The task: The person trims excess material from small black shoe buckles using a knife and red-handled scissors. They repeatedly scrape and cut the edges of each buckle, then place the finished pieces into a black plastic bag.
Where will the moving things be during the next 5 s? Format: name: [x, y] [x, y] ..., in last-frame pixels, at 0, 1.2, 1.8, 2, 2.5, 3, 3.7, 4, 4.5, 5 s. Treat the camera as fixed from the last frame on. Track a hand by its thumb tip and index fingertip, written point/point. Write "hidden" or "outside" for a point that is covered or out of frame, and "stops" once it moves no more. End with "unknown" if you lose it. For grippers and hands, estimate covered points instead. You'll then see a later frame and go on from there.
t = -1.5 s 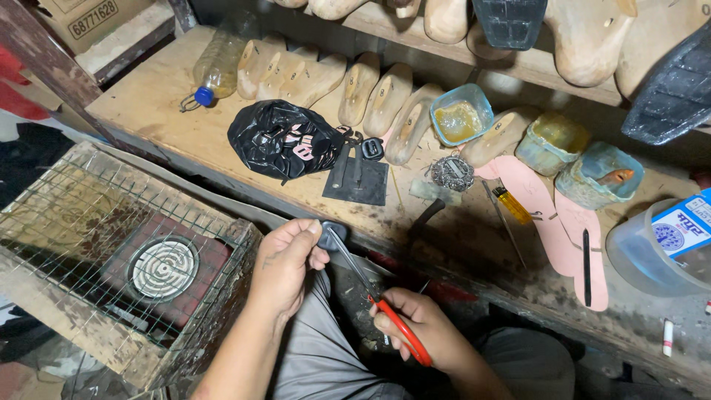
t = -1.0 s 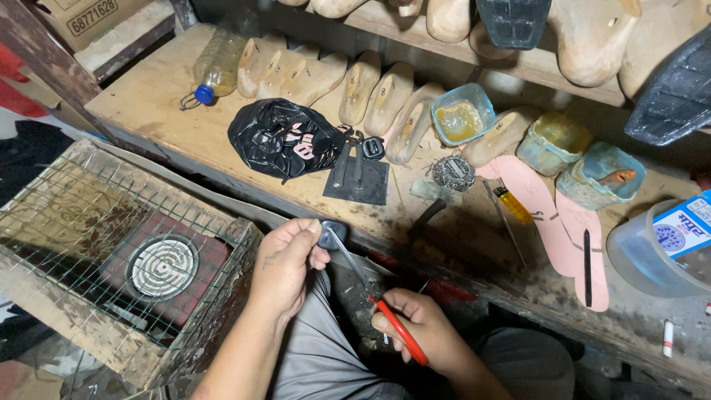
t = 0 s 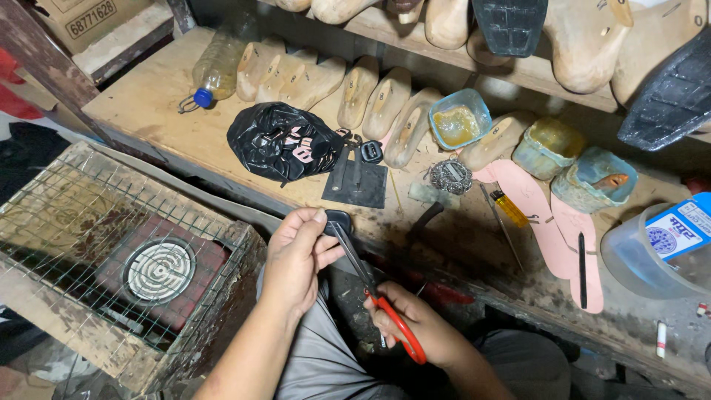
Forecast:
red-handled scissors: [372, 292] [375, 290] [371, 274] [365, 266] [359, 248] [360, 247] [365, 250] [365, 254] stops
small black shoe buckle: [337, 222] [334, 228] [327, 218] [321, 209] [315, 191] [312, 181] [321, 198] [320, 200] [321, 202] [324, 194]
left hand: [318, 217]/[326, 217] [317, 215]/[329, 222] [311, 206]/[324, 214] [304, 197]/[317, 203] [299, 178]/[309, 190] [305, 191]/[295, 176] [305, 191]/[317, 192] [305, 193]/[315, 195] [306, 195]/[316, 197] [308, 194]/[309, 183]
right hand: [374, 315]/[367, 307] [377, 307]/[369, 306] [373, 293]/[381, 299] [366, 282]/[375, 291] [360, 268]/[370, 271] [370, 261]/[356, 269] [369, 266]/[366, 278] [365, 271]/[372, 280] [360, 275]/[372, 282] [370, 279]/[365, 283]

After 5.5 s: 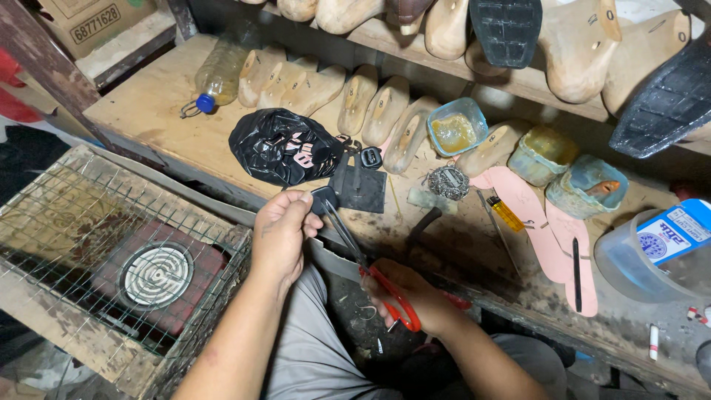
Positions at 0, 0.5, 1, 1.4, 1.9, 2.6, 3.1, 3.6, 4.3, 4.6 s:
red-handled scissors: [363, 262] [359, 260] [359, 264] [359, 264] [360, 268] [359, 266] [365, 265] [363, 267] [363, 282] [447, 202]
small black shoe buckle: [323, 200] [324, 202] [325, 203] [326, 203] [324, 205] [328, 204] [328, 206] [330, 210] [322, 207] [303, 217]
left hand: [307, 197]/[312, 199] [307, 197]/[313, 201] [307, 197]/[314, 202] [308, 199]/[314, 204] [307, 201]/[312, 205] [319, 207]/[320, 198] [310, 197]/[316, 197] [313, 201]/[323, 206] [306, 198]/[319, 200] [293, 210]/[294, 206]
right hand: [365, 282]/[370, 291] [362, 278]/[362, 289] [359, 280]/[361, 290] [357, 282]/[363, 293] [357, 290]/[365, 296] [360, 286]/[360, 291] [372, 286]/[363, 294] [364, 287]/[367, 294] [358, 303]/[366, 306] [448, 228]/[471, 232]

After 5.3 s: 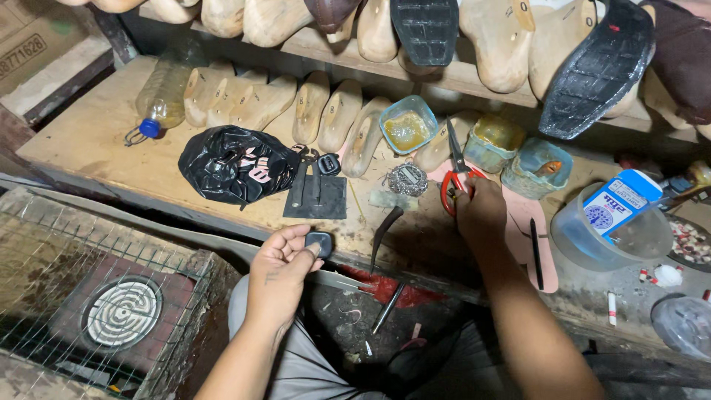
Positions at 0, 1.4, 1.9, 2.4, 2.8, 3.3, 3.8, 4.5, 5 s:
small black shoe buckle: [318, 244] [336, 255] [349, 241] [342, 247] [343, 249] [335, 253] [338, 256] [334, 239] [335, 241]
small cobbler's hammer: [384, 229] [384, 229] [384, 229] [384, 229] [384, 229] [384, 229] [384, 229] [383, 233] [351, 225]
left hand: [314, 248]/[311, 230] [334, 267]/[332, 244] [348, 266]/[357, 249] [331, 252]/[340, 248] [336, 261]/[346, 249] [335, 262]/[335, 243] [339, 266]/[340, 250] [335, 254]/[331, 241] [337, 253]/[321, 218]
right hand: [457, 188]/[468, 178] [348, 270]/[339, 257] [362, 254]/[350, 249] [361, 249]/[359, 244] [351, 256]/[355, 245] [344, 268]/[347, 261] [352, 271]/[349, 261] [408, 260]/[420, 242] [369, 253]/[357, 233]

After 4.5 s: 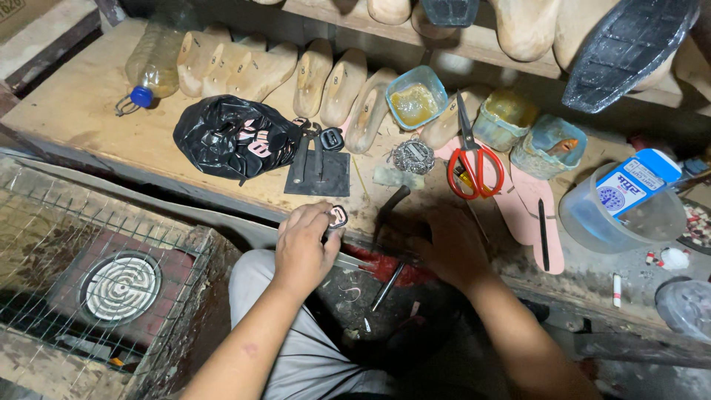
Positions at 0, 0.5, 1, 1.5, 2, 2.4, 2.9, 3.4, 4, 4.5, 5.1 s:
small black shoe buckle: [337, 217] [337, 219] [338, 219] [339, 220] [328, 212] [328, 212] [327, 220] [337, 225] [343, 229] [339, 234] [335, 238]
small cobbler's hammer: [388, 211] [356, 202] [357, 194] [349, 203] [367, 193] [382, 243] [355, 271] [372, 263] [359, 284] [389, 262] [382, 257]
left hand: [337, 232]/[333, 219] [338, 231]/[323, 196] [339, 231]/[322, 195] [338, 232]/[321, 189] [328, 216]/[328, 201] [324, 215]/[325, 199] [328, 220]/[333, 208] [332, 226]/[340, 210] [332, 229]/[344, 216] [324, 235]/[339, 219] [330, 243]/[340, 233]
right hand: [410, 240]/[424, 222] [372, 232]/[360, 211] [368, 225]/[367, 208] [363, 237]/[355, 209] [385, 228]/[388, 212] [375, 251]/[376, 236] [353, 271]/[355, 259] [366, 267]/[373, 252] [357, 284]/[355, 264] [378, 272]/[377, 248] [365, 268]/[368, 248]

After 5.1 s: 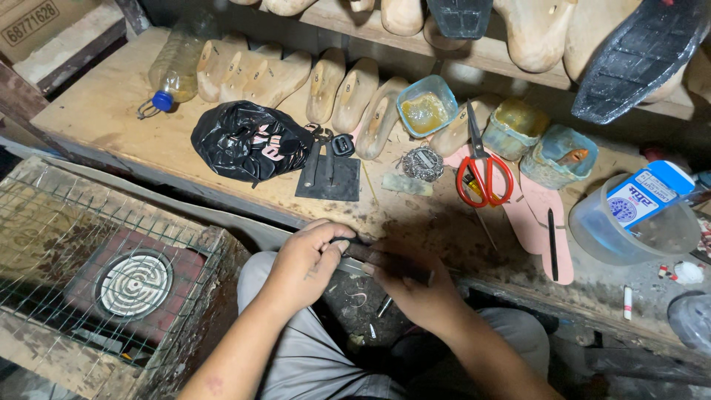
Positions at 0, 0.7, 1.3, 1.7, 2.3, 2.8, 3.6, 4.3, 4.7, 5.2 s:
small black shoe buckle: [343, 241] [347, 239] [358, 240] [347, 238] [351, 222] [350, 222] [354, 221] stops
small cobbler's hammer: [389, 261] [376, 281] [377, 276] [383, 281] [392, 209] [372, 214] [368, 213] [379, 198] [367, 213] [378, 209]
left hand: [338, 246]/[349, 236] [333, 242]/[347, 229] [338, 252]/[360, 233] [334, 240]/[341, 221] [345, 249]/[349, 235] [351, 238]/[346, 228] [349, 232]/[344, 197] [348, 235]/[346, 207] [348, 234]/[342, 202] [349, 235]/[347, 214]
right hand: [371, 273]/[375, 252] [364, 283]/[364, 265] [366, 275]/[367, 259] [368, 282]/[373, 271] [392, 233]/[390, 222] [371, 236]/[374, 226] [373, 237]/[366, 223] [383, 222]/[370, 201] [377, 240]/[377, 233] [378, 233]/[376, 224]

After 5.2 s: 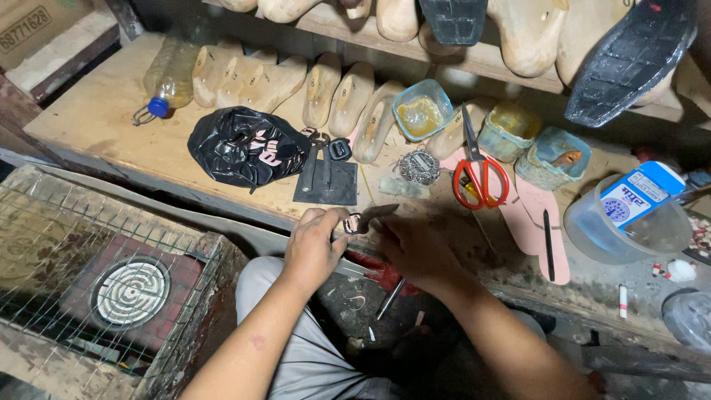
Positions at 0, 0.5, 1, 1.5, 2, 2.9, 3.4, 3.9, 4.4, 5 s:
small black shoe buckle: [354, 224] [354, 226] [354, 226] [354, 226] [353, 223] [331, 219] [329, 218] [326, 190] [339, 134] hidden
left hand: [348, 238]/[345, 218] [349, 240]/[351, 229] [350, 239]/[352, 230] [351, 240]/[353, 231] [346, 238]/[347, 231] [317, 224]/[320, 213] [314, 219]/[320, 207] [317, 188]/[316, 181] [251, 153]/[253, 144] [281, 152]/[276, 140]
right hand: [376, 237]/[375, 228] [369, 230]/[366, 215] [371, 232]/[363, 214] [361, 226]/[359, 221] [383, 231]/[381, 200] [401, 241]/[396, 217] [402, 243]/[396, 218] [395, 246]/[392, 219] stops

